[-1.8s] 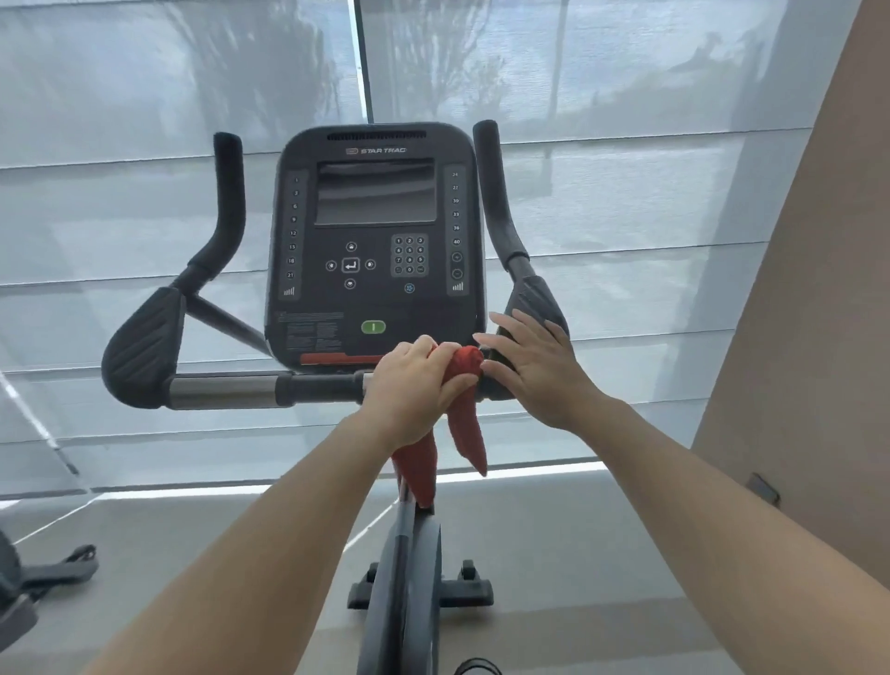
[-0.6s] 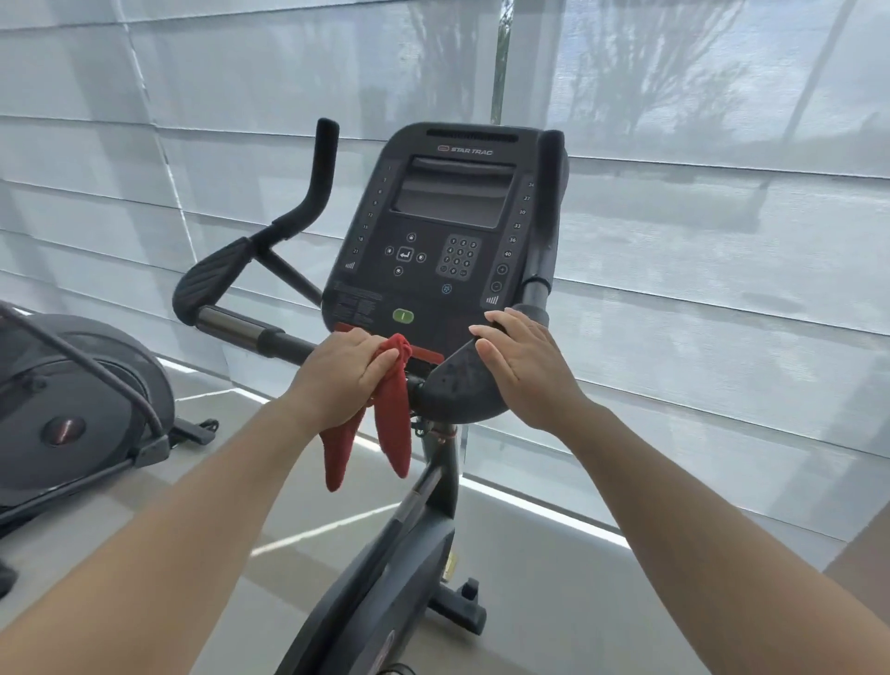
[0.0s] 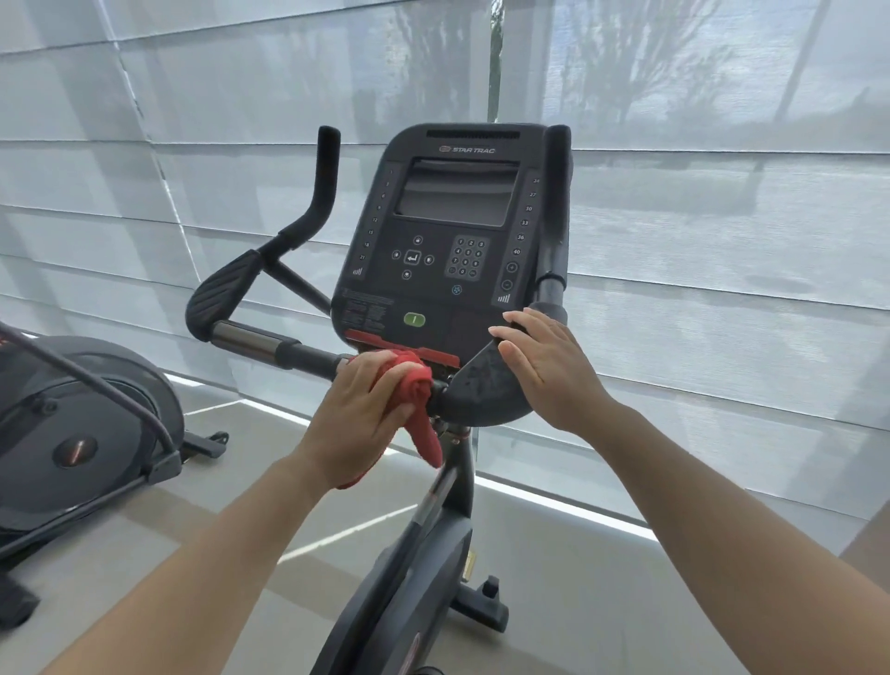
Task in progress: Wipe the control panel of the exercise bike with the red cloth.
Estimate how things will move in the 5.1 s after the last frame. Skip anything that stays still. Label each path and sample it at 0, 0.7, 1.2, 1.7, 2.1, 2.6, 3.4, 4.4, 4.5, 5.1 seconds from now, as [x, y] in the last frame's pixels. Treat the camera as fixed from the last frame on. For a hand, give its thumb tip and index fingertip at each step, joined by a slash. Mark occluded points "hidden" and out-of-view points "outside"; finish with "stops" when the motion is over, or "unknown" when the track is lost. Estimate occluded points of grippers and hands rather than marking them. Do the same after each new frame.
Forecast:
red cloth: [413, 399] [408, 423] [377, 395] [440, 399] [512, 387] [530, 382] [482, 394] [520, 380] [516, 378] [508, 388]
left hand: [411, 399]/[417, 372] [428, 414]/[438, 372] [386, 370]/[386, 350] [453, 356]/[460, 333] [515, 359]/[515, 325] [539, 334]/[531, 293] [429, 322]/[437, 326] [446, 314]/[454, 318] stops
right hand: [504, 336]/[489, 324] [508, 322]/[491, 328] [508, 320]/[489, 327] [530, 309]/[508, 316] [578, 283]/[546, 290] [609, 296]/[570, 303] [485, 327]/[485, 307] [506, 322]/[511, 294] [510, 324]/[509, 300] [503, 337]/[496, 310]

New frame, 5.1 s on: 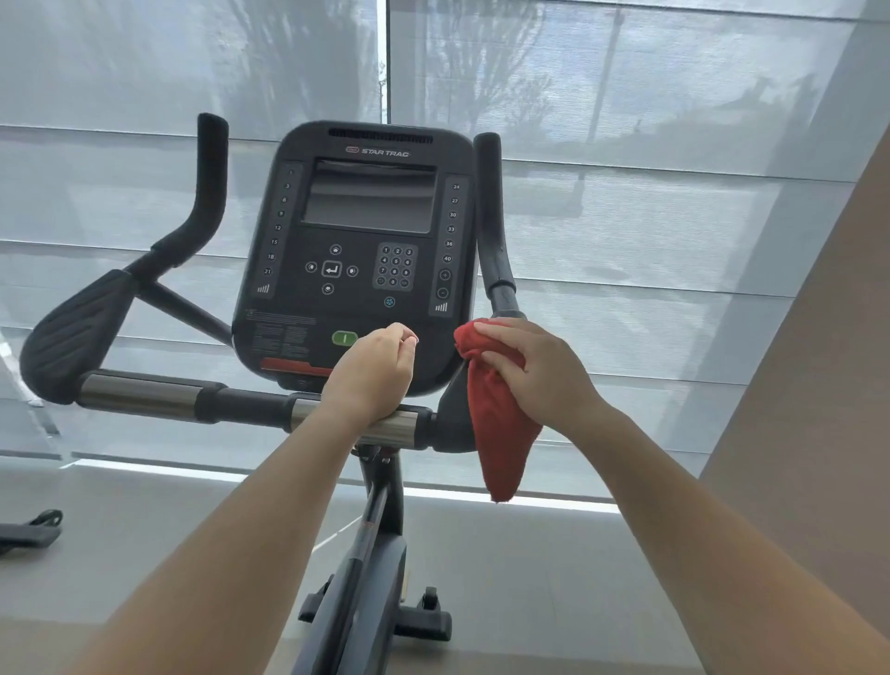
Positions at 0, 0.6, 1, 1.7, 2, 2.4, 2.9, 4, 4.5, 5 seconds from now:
red cloth: [496, 404] [496, 389] [496, 392] [498, 389] [500, 395] [513, 397] [509, 384] [485, 370] [483, 390] [472, 446]
left hand: [405, 335]/[413, 340] [396, 332]/[410, 339] [399, 332]/[413, 341] [400, 332]/[413, 340] [401, 335]/[414, 341] [397, 332]/[409, 337] [387, 325]/[401, 332] [383, 323]/[398, 331] [387, 326]/[403, 335] [399, 335]/[412, 343]
right hand: [484, 351]/[471, 323] [484, 355]/[481, 321] [496, 370]/[489, 341] [493, 366]/[516, 325] [483, 349]/[490, 314] [501, 354]/[499, 327] [455, 343]/[454, 319] [450, 359]/[436, 365] [477, 386]/[455, 370] [470, 441]/[459, 396]

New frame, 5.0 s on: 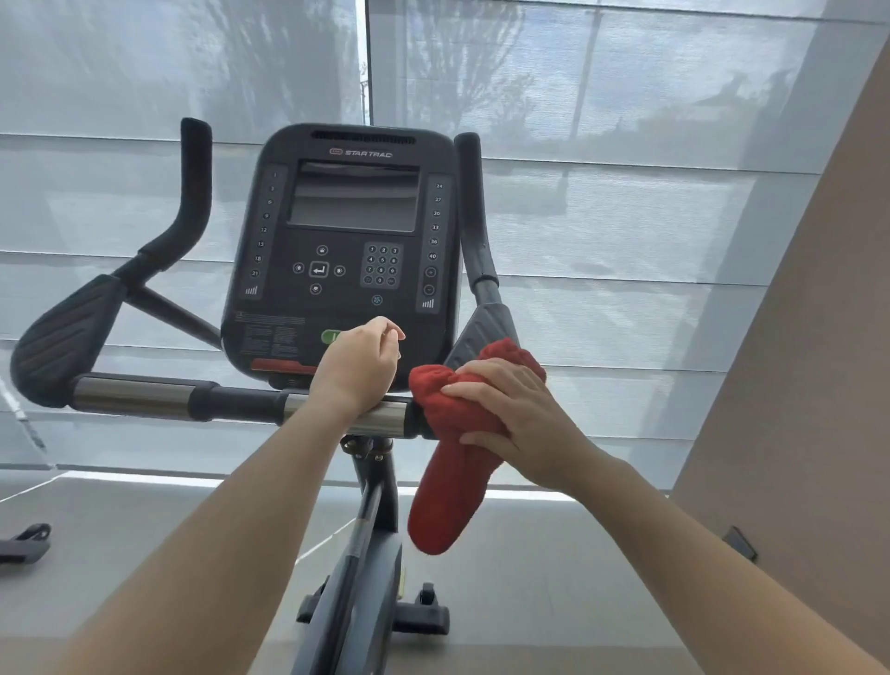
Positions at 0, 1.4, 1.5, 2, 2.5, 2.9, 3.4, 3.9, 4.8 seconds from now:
red cloth: [459, 431] [494, 181] [487, 191] [472, 196] [475, 225] [495, 197] [462, 194] [469, 188] [478, 245]
left hand: [387, 329]/[400, 338] [432, 184]/[436, 184] [430, 206]/[430, 199] [414, 260]/[408, 230] [426, 271]/[414, 236] stops
right hand: [457, 427]/[446, 385] [495, 143]/[492, 119] [484, 166]/[481, 132] [477, 201]/[471, 169] [479, 241]/[470, 214] [502, 150]/[495, 129] [443, 152]/[447, 128] [473, 149]/[466, 135] [471, 233]/[463, 215]

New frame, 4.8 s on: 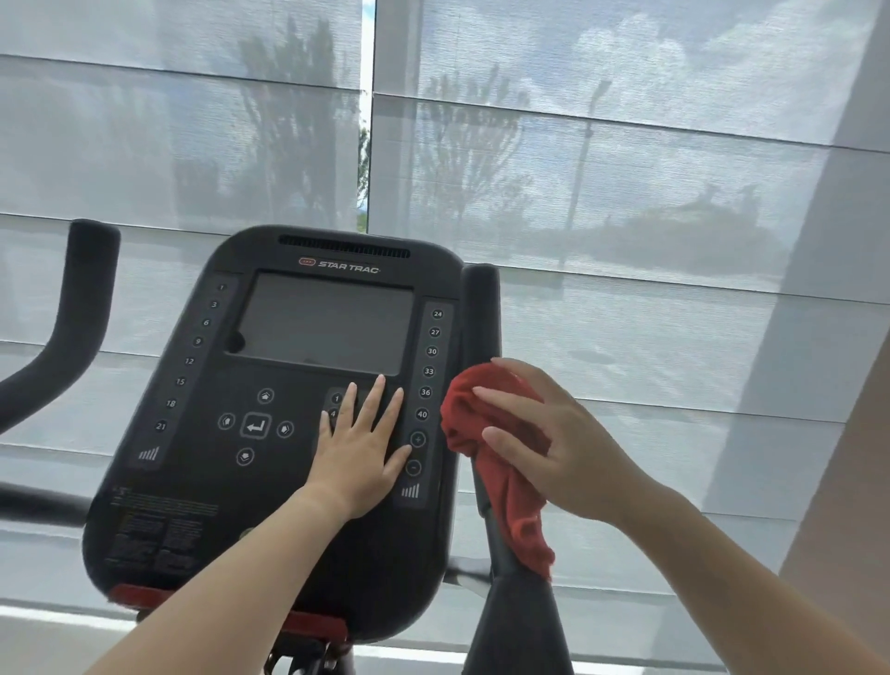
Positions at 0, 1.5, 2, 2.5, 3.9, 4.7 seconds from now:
red cloth: [494, 445] [487, 447] [485, 350] [483, 376] [502, 480] [480, 396]
right hand: [483, 430]/[470, 387] [489, 438]/[478, 407] [487, 345]/[510, 292] [484, 369]/[482, 310] [501, 459]/[496, 413] [487, 388]/[467, 350]

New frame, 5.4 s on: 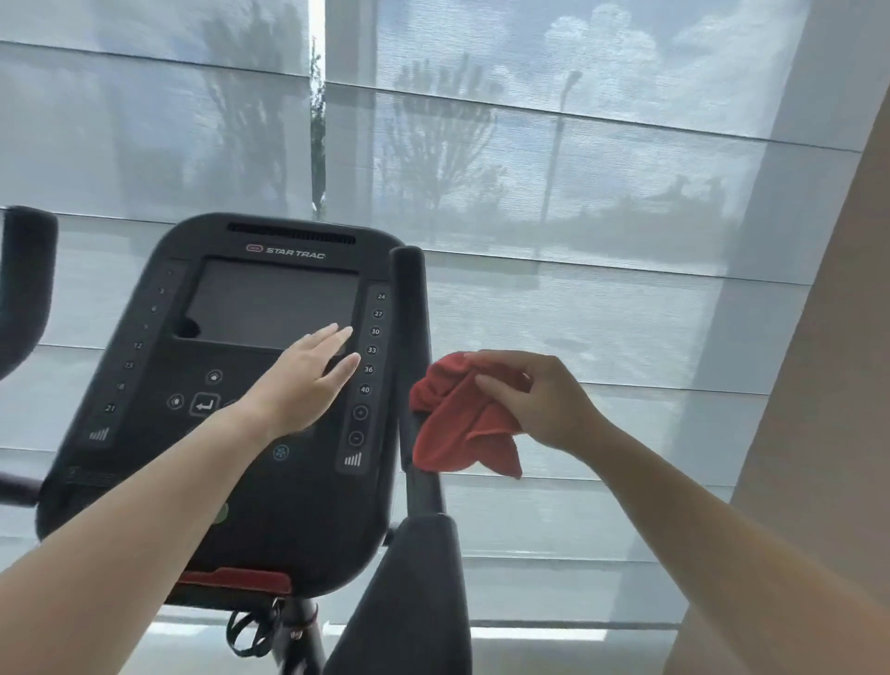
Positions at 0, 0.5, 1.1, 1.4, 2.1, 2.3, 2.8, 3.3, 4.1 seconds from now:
red cloth: [466, 413] [437, 303] [439, 360] [443, 378] [467, 417] [435, 433] [448, 440] [405, 398] [381, 310]
left hand: [353, 356]/[348, 325] [412, 259]/[404, 222] [406, 273]/[392, 233] [411, 281]/[395, 234] [366, 376]/[354, 336] [354, 410]/[347, 376] [435, 449]/[443, 372] [373, 357]/[380, 344] [395, 294]/[385, 264]
right hand: [474, 381]/[463, 359] [437, 268]/[424, 248] [433, 341]/[419, 306] [435, 360]/[425, 322] [461, 398]/[462, 353] [430, 453]/[406, 398] [442, 419]/[453, 337] [455, 308]/[446, 277] [431, 277]/[401, 238]

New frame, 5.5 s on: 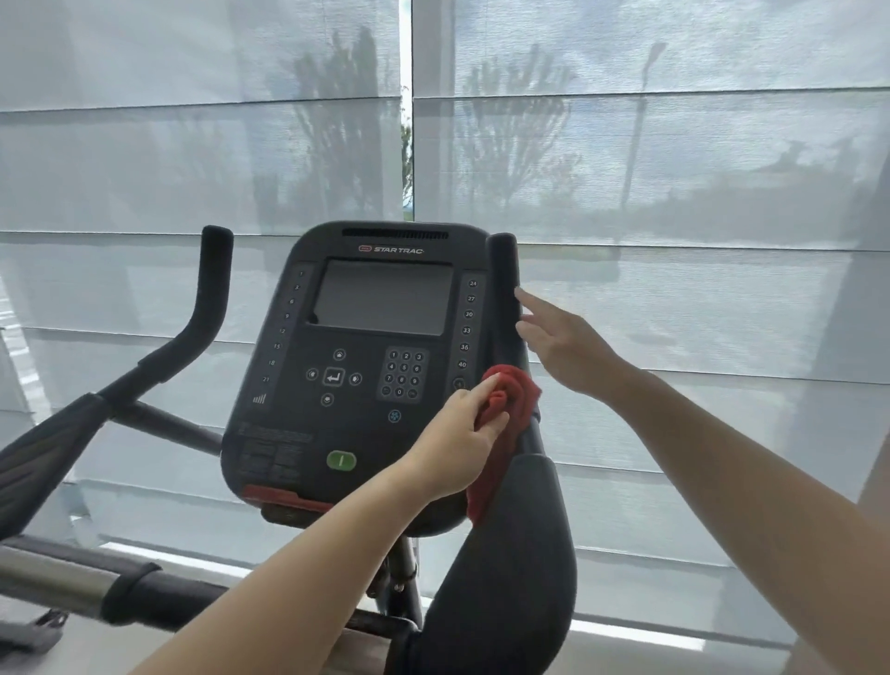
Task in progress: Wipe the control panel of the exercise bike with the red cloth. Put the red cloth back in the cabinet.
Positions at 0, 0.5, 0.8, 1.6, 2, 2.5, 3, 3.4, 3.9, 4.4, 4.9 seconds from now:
red cloth: [505, 418] [563, 411] [681, 442] hidden hidden hidden hidden hidden hidden hidden hidden
left hand: [502, 411]/[508, 373] [557, 386]/[573, 347] [666, 394]/[693, 346] unknown
right hand: [520, 324]/[513, 289] [606, 362]/[588, 330] [751, 415]/[722, 380] unknown

